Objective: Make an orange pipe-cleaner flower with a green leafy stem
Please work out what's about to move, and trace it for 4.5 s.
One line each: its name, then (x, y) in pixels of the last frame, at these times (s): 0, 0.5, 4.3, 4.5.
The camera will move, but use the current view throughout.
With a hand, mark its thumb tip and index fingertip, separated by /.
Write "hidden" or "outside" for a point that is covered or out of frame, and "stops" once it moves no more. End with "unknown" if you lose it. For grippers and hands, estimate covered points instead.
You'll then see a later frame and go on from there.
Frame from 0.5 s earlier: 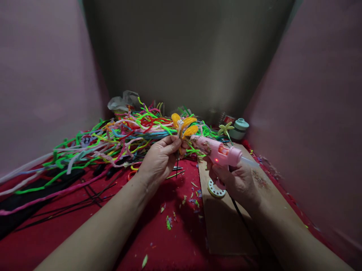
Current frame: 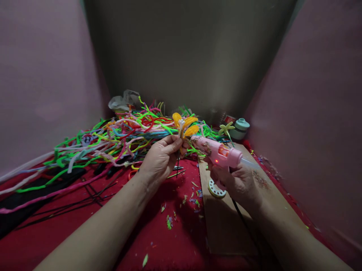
pink hot glue gun: (220, 155) (221, 154) (237, 163) (256, 169)
right hand: (212, 162)/(202, 145) (213, 163)/(203, 145) (231, 177)/(225, 158) (253, 183)/(250, 175)

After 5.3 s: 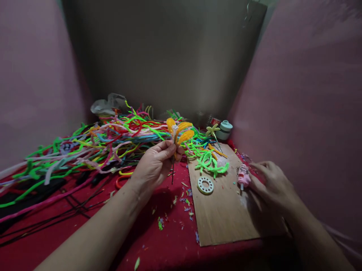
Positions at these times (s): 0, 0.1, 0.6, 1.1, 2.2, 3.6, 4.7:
pink hot glue gun: (244, 177) (245, 177) (256, 182) stops
orange pipe-cleaner flower on wire stem: (175, 131) (176, 131) (181, 136) (180, 136) (186, 140) (193, 143) (177, 135)
orange pipe-cleaner petal: (186, 136) (188, 137) (194, 142) (200, 140) (200, 139) (202, 142) hidden
left hand: (177, 146)/(175, 146) (179, 147)/(177, 146) (185, 151)/(185, 149) (185, 150)/(182, 150) (189, 156)/(185, 156) (191, 159)/(190, 162) (184, 149)/(175, 148)
right hand: (246, 175)/(242, 170) (228, 169)/(223, 167) (189, 153)/(188, 154) (191, 149)/(193, 150) (188, 149)/(193, 150) (189, 155)/(188, 150) (217, 150)/(215, 148)

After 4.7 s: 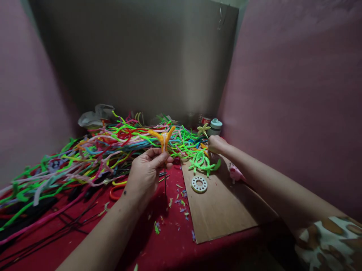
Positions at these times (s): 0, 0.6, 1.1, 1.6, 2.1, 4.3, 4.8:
pink hot glue gun: (236, 174) (236, 174) (236, 174) (236, 174) (236, 174) (188, 158) (188, 157)
orange pipe-cleaner flower on wire stem: (164, 140) (162, 141) (165, 142) (176, 148) (174, 147) (151, 139) (152, 139)
orange pipe-cleaner petal: hidden (203, 132) (194, 145) (192, 151) (188, 150) (165, 139) (165, 139)
left hand: (172, 153)/(164, 153) (167, 154)/(163, 152) (175, 155)/(171, 156) (182, 162)/(181, 162) (178, 160)/(175, 158) (157, 148)/(154, 150) (158, 149)/(154, 150)
right hand: (209, 148)/(207, 147) (201, 143)/(202, 141) (183, 154)/(188, 156) (181, 158)/(185, 159) (220, 181)/(213, 173) (185, 168)/(180, 164) (184, 168)/(180, 165)

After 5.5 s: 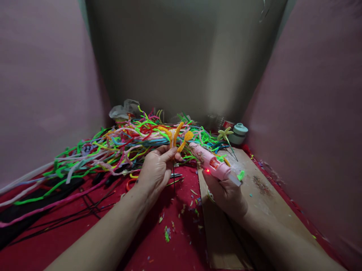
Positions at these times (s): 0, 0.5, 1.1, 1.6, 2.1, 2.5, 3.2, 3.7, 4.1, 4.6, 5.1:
pink hot glue gun: (213, 163) (213, 164) (214, 167) (268, 182) (279, 194) stops
orange pipe-cleaner flower on wire stem: (173, 136) (173, 137) (169, 134) (174, 134) (187, 140) (187, 143) (197, 148) (202, 149) (203, 148) (203, 151) (209, 165)
orange pipe-cleaner petal: (187, 139) (187, 138) (184, 135) (189, 135) (205, 143) (213, 142) (210, 147) (213, 151) (213, 150) (214, 155) (221, 176)
left hand: (179, 148)/(174, 149) (179, 148)/(174, 149) (176, 145)/(172, 146) (179, 146)/(176, 147) (192, 155)/(190, 153) (195, 158)/(191, 155) (199, 164)/(188, 164) (201, 166)/(190, 164) (202, 167)/(191, 166) (201, 173)/(192, 168) (206, 186)/(207, 174)
right hand: (205, 174)/(199, 168) (204, 174)/(199, 167) (212, 177)/(206, 167) (276, 193)/(269, 181) (209, 163)/(205, 160) (203, 154)/(205, 154) (198, 161)/(200, 164) (197, 161)/(202, 163) (198, 161)/(201, 165) (197, 166)/(199, 166) (208, 178)/(207, 181)

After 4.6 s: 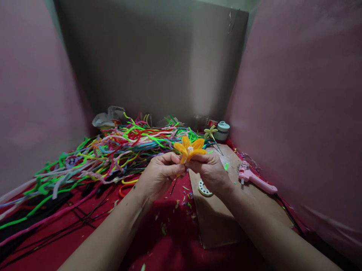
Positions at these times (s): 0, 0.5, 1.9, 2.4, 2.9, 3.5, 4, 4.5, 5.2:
pink hot glue gun: (253, 178) (253, 178) (253, 178) (253, 178) (253, 178) (253, 178) (248, 175) (250, 154) (199, 156)
orange pipe-cleaner flower on wire stem: (188, 150) (194, 161) (175, 140) (177, 143) (182, 145) (180, 142) (179, 143) (172, 139) (156, 134)
orange pipe-cleaner petal: (198, 152) (204, 168) hidden hidden hidden hidden hidden hidden hidden
orange pipe-cleaner petal: hidden hidden hidden (198, 155) (197, 154) (198, 152) (197, 152) (191, 145) (173, 139)
left hand: (188, 169)/(180, 165) (192, 179)/(193, 169) (183, 158)/(184, 160) (184, 159)/(185, 161) (189, 163)/(189, 167) (188, 161)/(188, 166) (185, 159)/(185, 163) (180, 154)/(181, 157) (167, 147)/(167, 150)
right hand: (184, 163)/(186, 163) (192, 171)/(193, 174) (215, 155)/(214, 152) (207, 147)/(202, 147) (203, 155)/(197, 150) (217, 157)/(210, 145) (253, 181)/(252, 174) (244, 164)/(239, 160) (200, 164)/(192, 171)

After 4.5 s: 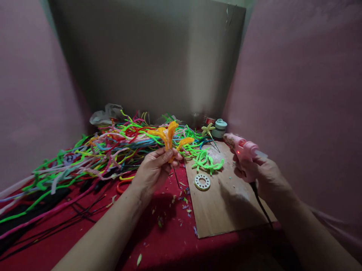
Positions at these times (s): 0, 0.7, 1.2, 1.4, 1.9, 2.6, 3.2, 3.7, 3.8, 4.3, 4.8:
pink hot glue gun: (243, 151) (190, 152) (192, 151) (191, 152) (191, 152) (190, 152) stops
orange pipe-cleaner flower on wire stem: (167, 136) (151, 131) (154, 131) stops
orange pipe-cleaner petal: (186, 142) (168, 136) stops
left hand: (175, 151)/(176, 154) (163, 144)/(162, 147) stops
right hand: (238, 161)/(233, 156) (194, 161)/(187, 167) (194, 158)/(189, 167) (193, 159)/(188, 164) (193, 160)/(192, 170) (190, 159)/(190, 167) (189, 161)/(193, 170) (190, 160)/(189, 166) (190, 161)/(190, 166) (188, 163)/(192, 172) (188, 164)/(191, 172)

